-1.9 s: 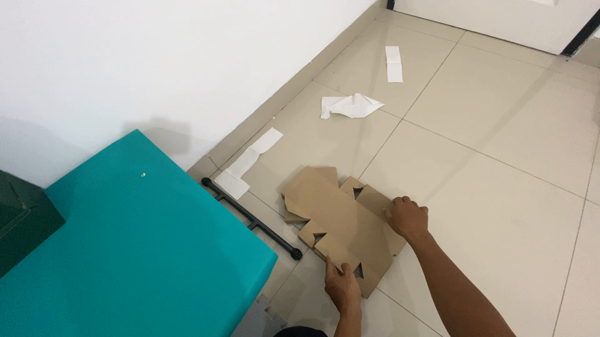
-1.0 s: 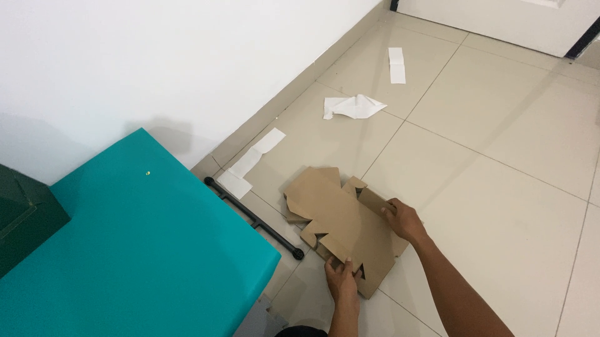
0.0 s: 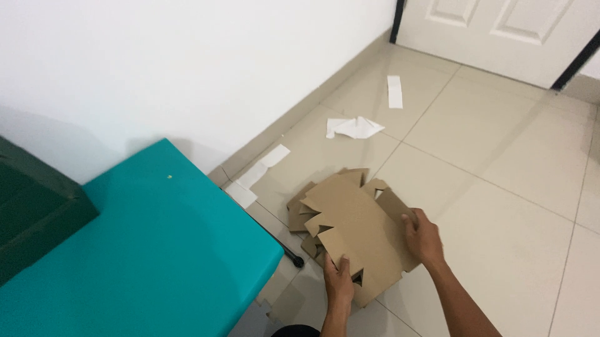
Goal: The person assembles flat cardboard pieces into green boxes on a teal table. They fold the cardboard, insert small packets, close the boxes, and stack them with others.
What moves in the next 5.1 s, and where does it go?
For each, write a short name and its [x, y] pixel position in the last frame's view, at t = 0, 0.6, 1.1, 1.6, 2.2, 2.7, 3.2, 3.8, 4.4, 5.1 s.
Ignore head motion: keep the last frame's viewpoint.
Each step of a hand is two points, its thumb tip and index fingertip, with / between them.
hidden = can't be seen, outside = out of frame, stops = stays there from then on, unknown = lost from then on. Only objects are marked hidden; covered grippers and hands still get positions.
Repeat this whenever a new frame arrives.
stack of flat cardboard box blanks: [362, 234] [303, 270] outside outside outside outside outside outside stops
green folding cardboard box: hidden hidden hidden hidden hidden hidden hidden [229, 276] [202, 288] [202, 287]
left hand: [344, 256]/[342, 249] [273, 245]/[271, 224] [227, 251]/[224, 225] [178, 246]/[160, 223] [162, 315]/[144, 300] outside/[166, 315] outside/[149, 317] outside outside outside
right hand: [406, 217]/[407, 213] [403, 185]/[403, 181] [330, 148]/[341, 134] [298, 134]/[310, 119] [255, 230]/[257, 211] [279, 249]/[286, 230] [265, 256]/[262, 224] outside/[201, 330] [209, 290]/[216, 270] outside/[175, 322]

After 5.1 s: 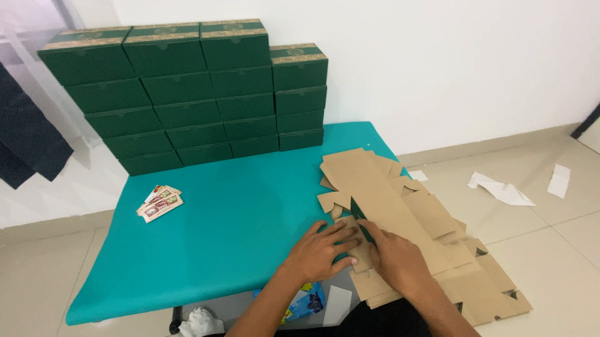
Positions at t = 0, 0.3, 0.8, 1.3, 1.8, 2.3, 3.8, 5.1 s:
green folding cardboard box: [392, 211] [403, 208] [416, 192] [440, 128] [247, 212] [255, 208] [260, 211] [264, 205]
left hand: [352, 260]/[359, 240] [353, 261]/[359, 240] [326, 256]/[329, 228] [349, 265]/[355, 232] [224, 243]/[202, 219] [217, 248]/[218, 246] [258, 234]/[265, 230] [269, 226]/[275, 220]
right hand: [371, 247]/[361, 222] [408, 230]/[389, 198] [450, 205]/[440, 179] [471, 188]/[462, 137] [284, 224]/[282, 227] [272, 221]/[271, 219] [324, 265]/[301, 242] [286, 219]/[280, 220]

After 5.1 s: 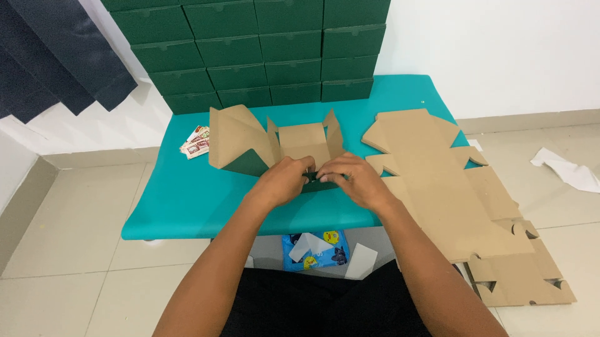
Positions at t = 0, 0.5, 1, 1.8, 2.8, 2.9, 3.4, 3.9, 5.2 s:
green folding cardboard box: [302, 157] [303, 157] [306, 157] [288, 147] [307, 157] [309, 158] [309, 159] [310, 158] [317, 157]
left hand: [305, 179]/[311, 174] [307, 182]/[312, 181] [307, 183]/[313, 175] [289, 182]/[293, 162] [282, 187]/[281, 185] [287, 187]/[283, 184] [295, 180]/[290, 182] [295, 176]/[289, 177] [305, 174]/[305, 171]
right hand: [323, 174]/[316, 174] [316, 178]/[313, 180] [330, 178]/[331, 170] [309, 166]/[304, 163] [318, 171]/[318, 176] [313, 172]/[311, 178] [313, 172]/[305, 173] [313, 165]/[307, 170] [318, 168]/[308, 167]

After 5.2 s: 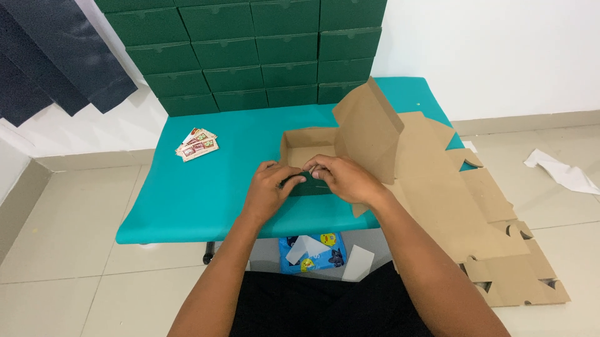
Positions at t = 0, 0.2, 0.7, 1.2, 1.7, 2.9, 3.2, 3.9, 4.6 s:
left hand: [303, 177]/[302, 174] [307, 181]/[306, 179] [306, 183]/[305, 182] [303, 181]/[302, 178] [316, 183]/[316, 178] [316, 182]/[317, 183] [319, 183]/[320, 184] [314, 186]/[318, 181] [192, 153]/[181, 141]
right hand: [316, 170]/[305, 169] [315, 170]/[304, 167] [319, 180]/[310, 180] [335, 181]/[326, 179] [335, 180]/[320, 175] [344, 176]/[343, 179] [342, 174]/[342, 179] [337, 179]/[337, 180] [331, 172]/[328, 164]

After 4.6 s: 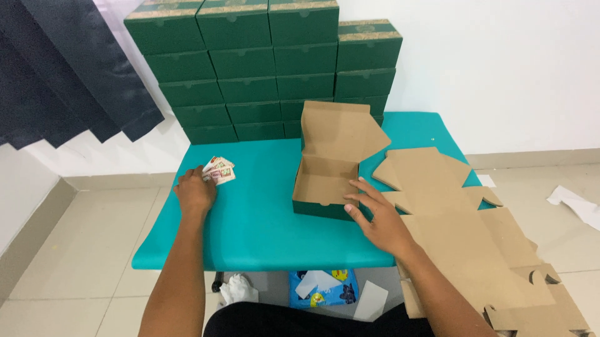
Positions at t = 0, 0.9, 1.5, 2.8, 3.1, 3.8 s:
green folding cardboard box: [327, 183] [325, 186] [326, 184] [327, 199] stops
small printed packet: [217, 175] [293, 166] [335, 206] [335, 206] [335, 206] hidden
left hand: [211, 179]/[201, 168] [277, 166]/[277, 162] [311, 172]/[311, 170] [297, 199]/[299, 177] [298, 201]/[296, 187] [310, 207]/[294, 180]
right hand: [346, 206]/[343, 198] [346, 204]/[341, 198] [351, 206]/[344, 189] [358, 195]/[355, 179] [361, 204]/[357, 184] [359, 212]/[355, 180]

